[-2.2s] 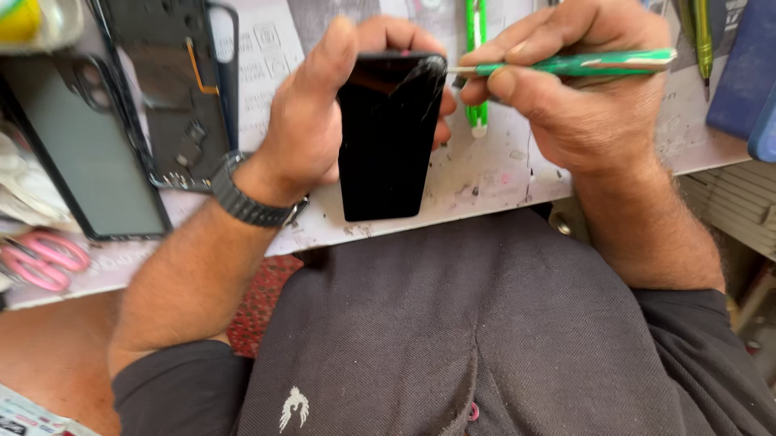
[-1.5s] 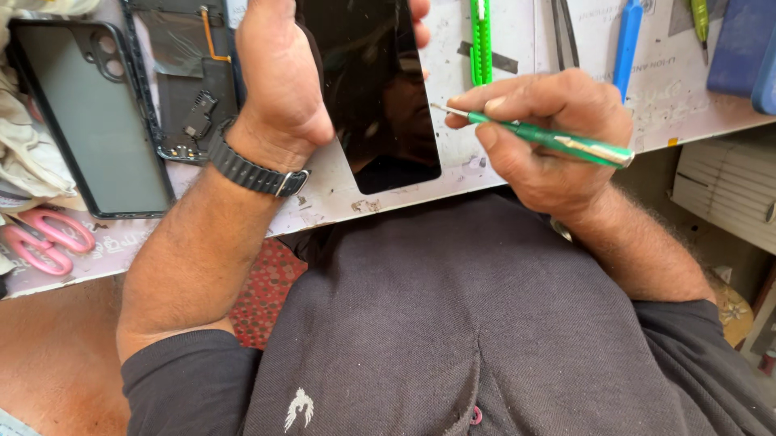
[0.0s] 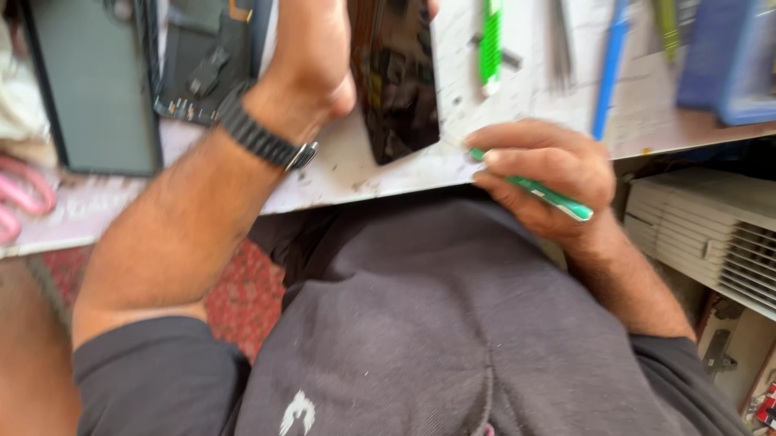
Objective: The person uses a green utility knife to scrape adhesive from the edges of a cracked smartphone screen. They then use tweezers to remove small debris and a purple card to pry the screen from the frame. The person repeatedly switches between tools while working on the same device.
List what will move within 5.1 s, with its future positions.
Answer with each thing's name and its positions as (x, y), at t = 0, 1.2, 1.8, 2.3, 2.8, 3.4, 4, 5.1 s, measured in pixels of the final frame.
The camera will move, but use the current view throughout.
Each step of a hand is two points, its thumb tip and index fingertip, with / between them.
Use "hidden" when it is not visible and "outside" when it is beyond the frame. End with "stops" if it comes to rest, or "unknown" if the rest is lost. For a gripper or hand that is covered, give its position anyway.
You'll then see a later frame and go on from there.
cracked black smartphone: (395, 67) (401, 52) (395, 49) (395, 46) (397, 51) (402, 65) (409, 64) (381, 34)
small dark green screwdriver: (521, 180) (583, 77) stops
right hand: (478, 169)/(498, 156) (413, 159)/(415, 99) (378, 175)/(371, 123) (381, 182)/(383, 140) (459, 21)/outside outside outside outside

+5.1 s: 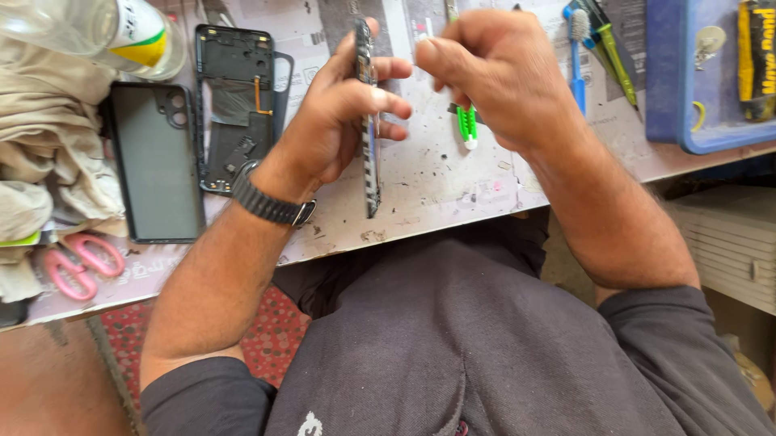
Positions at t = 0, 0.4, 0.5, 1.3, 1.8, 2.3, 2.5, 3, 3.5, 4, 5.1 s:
cracked black smartphone: (367, 119) (344, 119) (339, 127) (344, 126) (349, 127) (386, 118) (385, 121) (388, 119) (390, 117) (381, 126) (376, 131)
bright green utility knife: (464, 103) (459, 64) (477, 68) (493, 74) (493, 74) (493, 74) (493, 74) (493, 74) (493, 74) (493, 74) (495, 114)
left hand: (379, 96)/(373, 27) (295, 34)/(396, 34) (284, 32)/(397, 40) (312, 58)/(406, 49) (344, 68)/(359, 23) (387, 92)/(366, 19) (388, 98)/(371, 26) (394, 104)/(367, 27) (399, 105)/(364, 32) (372, 96)/(407, 61) (359, 85)/(396, 66)
right hand: (423, 56)/(430, 67) (450, 106)/(462, 102) (462, 102)/(474, 101) (411, 110)/(427, 106) (366, 204)/(381, 123) (404, 172)/(406, 117) (396, 177)/(401, 118) (410, 168)/(414, 118) (429, 155)/(424, 125) (424, 154)/(405, 126) (498, 104)/(473, 79)

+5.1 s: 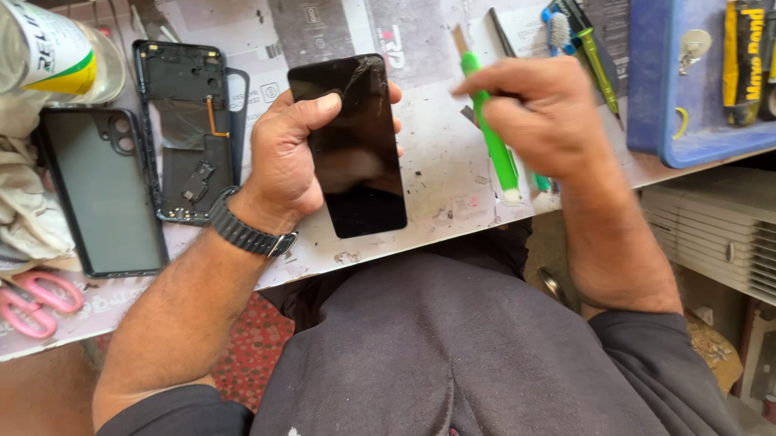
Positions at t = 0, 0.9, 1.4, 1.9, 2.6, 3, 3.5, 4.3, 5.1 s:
cracked black smartphone: (354, 148) (371, 150) (371, 150) (371, 152) (375, 154) (387, 150) (389, 157) (391, 151) (392, 148)
bright green utility knife: (487, 119) (515, 147) (523, 135) (516, 137) (518, 150) (515, 147) (514, 161) (511, 161) (506, 167)
left hand: (331, 100)/(372, 73) (377, 135)/(360, 78) (374, 127)/(350, 98) (372, 125)/(352, 99) (376, 127)/(366, 119) (380, 123)/(396, 106) (370, 115)/(391, 120) (356, 107)/(377, 111) (356, 105)/(378, 104)
right hand: (490, 106)/(462, 79) (469, 143)/(472, 112) (470, 141)/(464, 108) (464, 138)/(450, 109) (450, 154)/(444, 133) (444, 154)/(444, 138) (444, 159)/(444, 142) (442, 157)/(446, 138) (439, 158)/(443, 133)

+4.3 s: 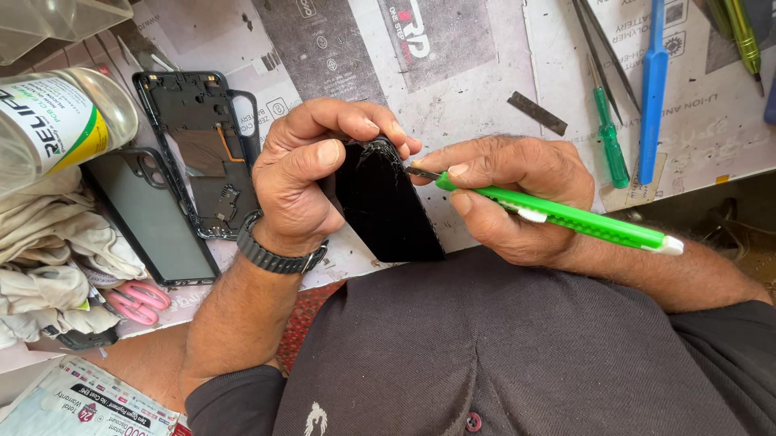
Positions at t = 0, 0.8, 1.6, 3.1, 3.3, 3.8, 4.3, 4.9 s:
cracked black smartphone: (382, 201) (384, 197) (381, 196) (373, 211) (370, 209) (371, 215) (374, 218) (380, 219)
bright green utility knife: (553, 212) (544, 222) (522, 228) (530, 218) (530, 218) (564, 205) (569, 175) (550, 255)
left hand: (330, 151)/(361, 146) (329, 149)/(361, 136) (323, 152)/(359, 128) (324, 167)/(368, 152) (322, 163)/(367, 153) (333, 177)/(376, 163) (335, 175)/(374, 171) (341, 177)/(375, 178)
right hand: (458, 190)/(459, 175) (455, 189)/(451, 173) (441, 177)/(451, 168) (434, 172)/(441, 163) (431, 179)/(434, 165) (455, 179)/(456, 164) (461, 186)/(457, 167) (443, 224)/(441, 200)

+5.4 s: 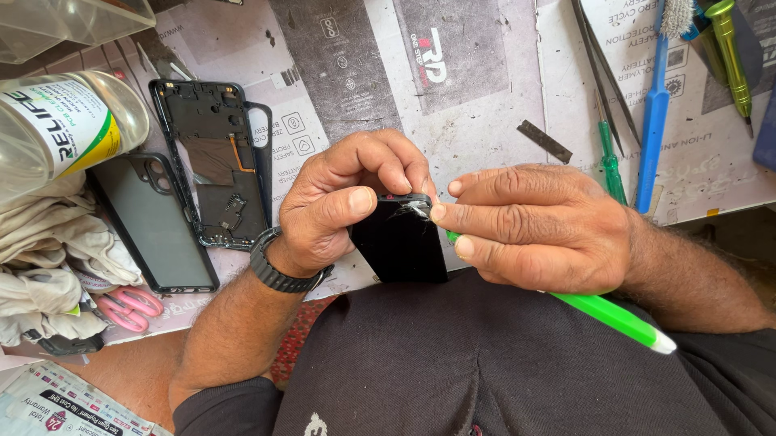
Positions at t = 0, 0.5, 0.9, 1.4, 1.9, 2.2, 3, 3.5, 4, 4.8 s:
bright green utility knife: (558, 288) (549, 294) (592, 237) (594, 182) (591, 190) (585, 178) (579, 169) (575, 171) (573, 175) (568, 185)
left hand: (365, 192)/(395, 197) (365, 191)/(395, 198) (368, 191)/(396, 198) (366, 189)/(397, 192) (371, 189)/(400, 190) (383, 192)/(398, 189) (389, 188)/(404, 183) stops
right hand: (462, 251)/(467, 234) (469, 257)/(469, 239) (470, 226)/(475, 207) (475, 209)/(469, 192) (474, 204)/(471, 193) (468, 199)/(469, 187) (471, 202)/(466, 190) (471, 204)/(468, 194) stops

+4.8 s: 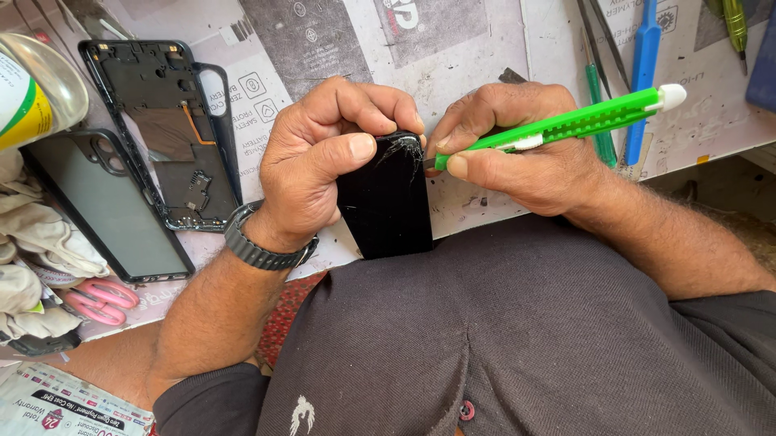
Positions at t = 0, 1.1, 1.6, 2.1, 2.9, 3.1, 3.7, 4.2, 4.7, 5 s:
bright green utility knife: (555, 128) (555, 141) (555, 144) (555, 148) (553, 158) (553, 160) (553, 166) stops
right hand: (453, 164)/(451, 153) (453, 176)/(451, 165) (452, 178)/(452, 168) (454, 181)/(453, 173) (454, 188)/(454, 180) (454, 188)/(454, 180) (454, 191)/(456, 185) stops

